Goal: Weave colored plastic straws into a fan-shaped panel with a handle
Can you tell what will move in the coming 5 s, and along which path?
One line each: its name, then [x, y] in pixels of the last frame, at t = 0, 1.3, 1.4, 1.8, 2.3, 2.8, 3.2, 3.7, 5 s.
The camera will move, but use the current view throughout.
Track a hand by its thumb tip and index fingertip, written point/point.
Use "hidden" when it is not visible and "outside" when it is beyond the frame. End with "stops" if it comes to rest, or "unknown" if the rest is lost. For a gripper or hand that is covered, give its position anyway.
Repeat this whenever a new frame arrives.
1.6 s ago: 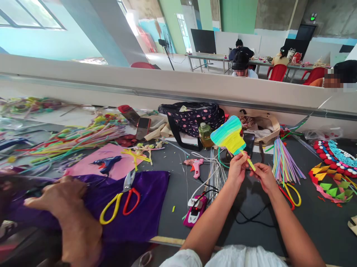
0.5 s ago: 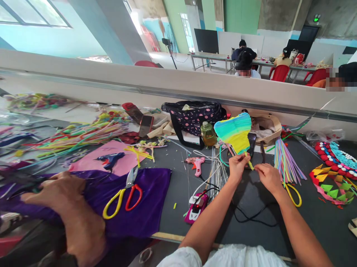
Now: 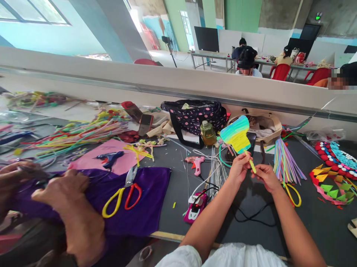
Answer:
yellow and turquoise woven fan with handle: [237, 136] [236, 135] [236, 136] [236, 136] [229, 139] [227, 142] [222, 139] [228, 134] [234, 139]
left hand: [251, 156]/[250, 154] [250, 156]/[249, 154] [250, 156]/[249, 154] [250, 153]/[249, 152] [249, 151]/[246, 150] [247, 151]/[245, 151] [247, 151]/[244, 151] [249, 153]/[247, 153] [250, 155]/[248, 154]
right hand: [254, 169]/[252, 172] [255, 168]/[252, 170] [255, 168]/[252, 171] [255, 167]/[254, 168] [255, 164]/[254, 164] [255, 165]/[256, 164] [254, 165]/[254, 166] [255, 168]/[253, 169] [256, 169]/[257, 170]

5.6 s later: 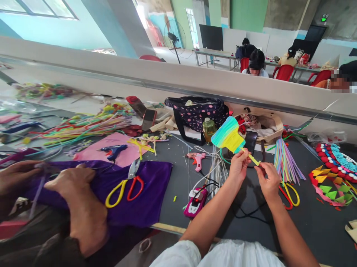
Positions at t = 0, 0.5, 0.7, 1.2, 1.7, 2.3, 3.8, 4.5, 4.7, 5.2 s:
yellow and turquoise woven fan with handle: [230, 137] [229, 133] [229, 131] [235, 127] [231, 131] [232, 128] [238, 127] [251, 136] [253, 140] [264, 148]
left hand: [249, 151]/[246, 150] [250, 151]/[248, 150] [251, 151]/[249, 149] [254, 152]/[252, 151] [251, 150]/[250, 149] [254, 152]/[252, 151] [256, 153]/[254, 151] [261, 157]/[260, 155] [260, 162]/[259, 159] [254, 178]/[254, 169]
right hand: [258, 168]/[257, 166] [260, 168]/[258, 167] [260, 168]/[259, 165] [257, 169]/[258, 170] [258, 169]/[258, 166] [259, 166]/[259, 168] [258, 170]/[258, 172] [259, 176]/[259, 176] [259, 180]/[257, 178] [259, 180]/[259, 174]

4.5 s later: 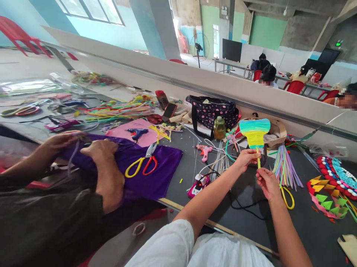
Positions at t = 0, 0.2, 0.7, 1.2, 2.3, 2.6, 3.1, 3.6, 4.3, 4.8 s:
yellow and turquoise woven fan with handle: [255, 134] [257, 138] [265, 147] [266, 153] [251, 165] [249, 167] [250, 165] [248, 162] [251, 164] [251, 165]
left hand: [262, 154]/[261, 153] [261, 157]/[260, 157] [253, 172]/[254, 166] [248, 176]/[249, 172] [242, 159]/[246, 159] [242, 160]/[246, 161] [242, 160]/[245, 160] [240, 158]/[243, 159] [243, 160]/[246, 161] [243, 160]/[246, 162]
right hand: [258, 170]/[257, 171] [258, 174]/[256, 173] [257, 175]/[258, 171] [266, 172]/[262, 172] [264, 176]/[264, 178] [262, 178]/[263, 179] [274, 173]/[271, 172] [277, 171]/[278, 173] [268, 170]/[269, 171] [268, 171]/[269, 173]

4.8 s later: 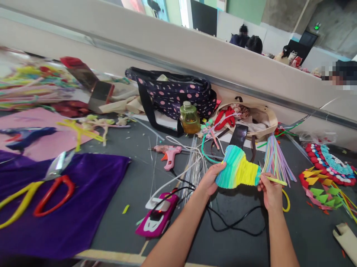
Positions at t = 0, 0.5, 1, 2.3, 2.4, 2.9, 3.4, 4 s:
yellow and turquoise woven fan with handle: [239, 169] [232, 157] [246, 165] [242, 151] [242, 151] [240, 154] [249, 161] [250, 165]
left hand: [227, 163]/[232, 164] [239, 175]/[241, 169] [240, 177]/[243, 176] [240, 176]/[238, 176] [240, 175]/[238, 176] [237, 173]/[239, 171] [242, 183]/[245, 180] [242, 184]/[244, 181]
right hand: [262, 175]/[263, 176] [247, 178]/[246, 178] [251, 175]/[248, 177] [240, 182]/[238, 182] [234, 186]/[233, 186] [241, 180]/[241, 175] [253, 169]/[255, 163] [268, 163]/[270, 161]

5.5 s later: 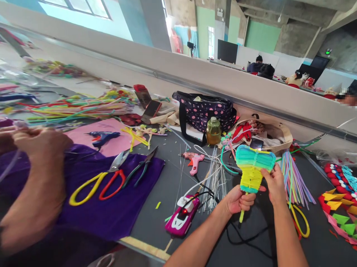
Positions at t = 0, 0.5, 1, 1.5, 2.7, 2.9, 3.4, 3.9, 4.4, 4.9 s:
yellow and turquoise woven fan with handle: [253, 168] [259, 171] [255, 176] [253, 174] [256, 177] [255, 176] [258, 181] stops
left hand: [253, 190]/[264, 193] [256, 186]/[264, 193] [258, 187]/[261, 181] [256, 186]/[258, 180] [256, 188]/[257, 182] [256, 188]/[258, 182] [259, 190]/[265, 189] [254, 185]/[264, 187] [255, 186]/[265, 188] [254, 184]/[262, 186]
right hand: [263, 169]/[267, 161] [270, 177]/[266, 176] [272, 181]/[270, 180] [269, 186]/[268, 183] [268, 184]/[267, 185] [267, 185]/[268, 185] [277, 185]/[275, 187] [271, 185]/[270, 186] [269, 186]/[267, 186] [266, 184]/[268, 183]

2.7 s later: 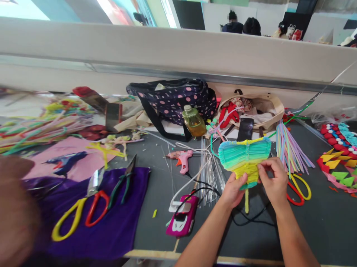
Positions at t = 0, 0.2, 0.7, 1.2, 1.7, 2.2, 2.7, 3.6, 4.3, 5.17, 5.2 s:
yellow and turquoise woven fan with handle: [247, 162] [246, 162] [250, 166] [248, 164] [249, 165] [247, 166] [247, 164] [250, 166] [236, 158] [248, 156] [248, 156]
left hand: [248, 175]/[250, 166] [247, 175]/[251, 166] [250, 178]/[259, 172] [244, 173]/[257, 170] [245, 174]/[259, 171] [244, 172]/[256, 170] [243, 168]/[258, 167] [247, 171]/[258, 167] [223, 163]/[248, 156] [235, 160]/[235, 157] [235, 160]/[235, 158]
right hand: [261, 166]/[261, 167] [260, 168]/[261, 167] [271, 165]/[270, 167] [264, 167]/[263, 168] [262, 169]/[261, 169] [258, 168]/[261, 164] [263, 169]/[264, 170] [260, 167]/[261, 167] [258, 171]/[261, 166] [246, 181]/[247, 179] [246, 181]/[247, 178]

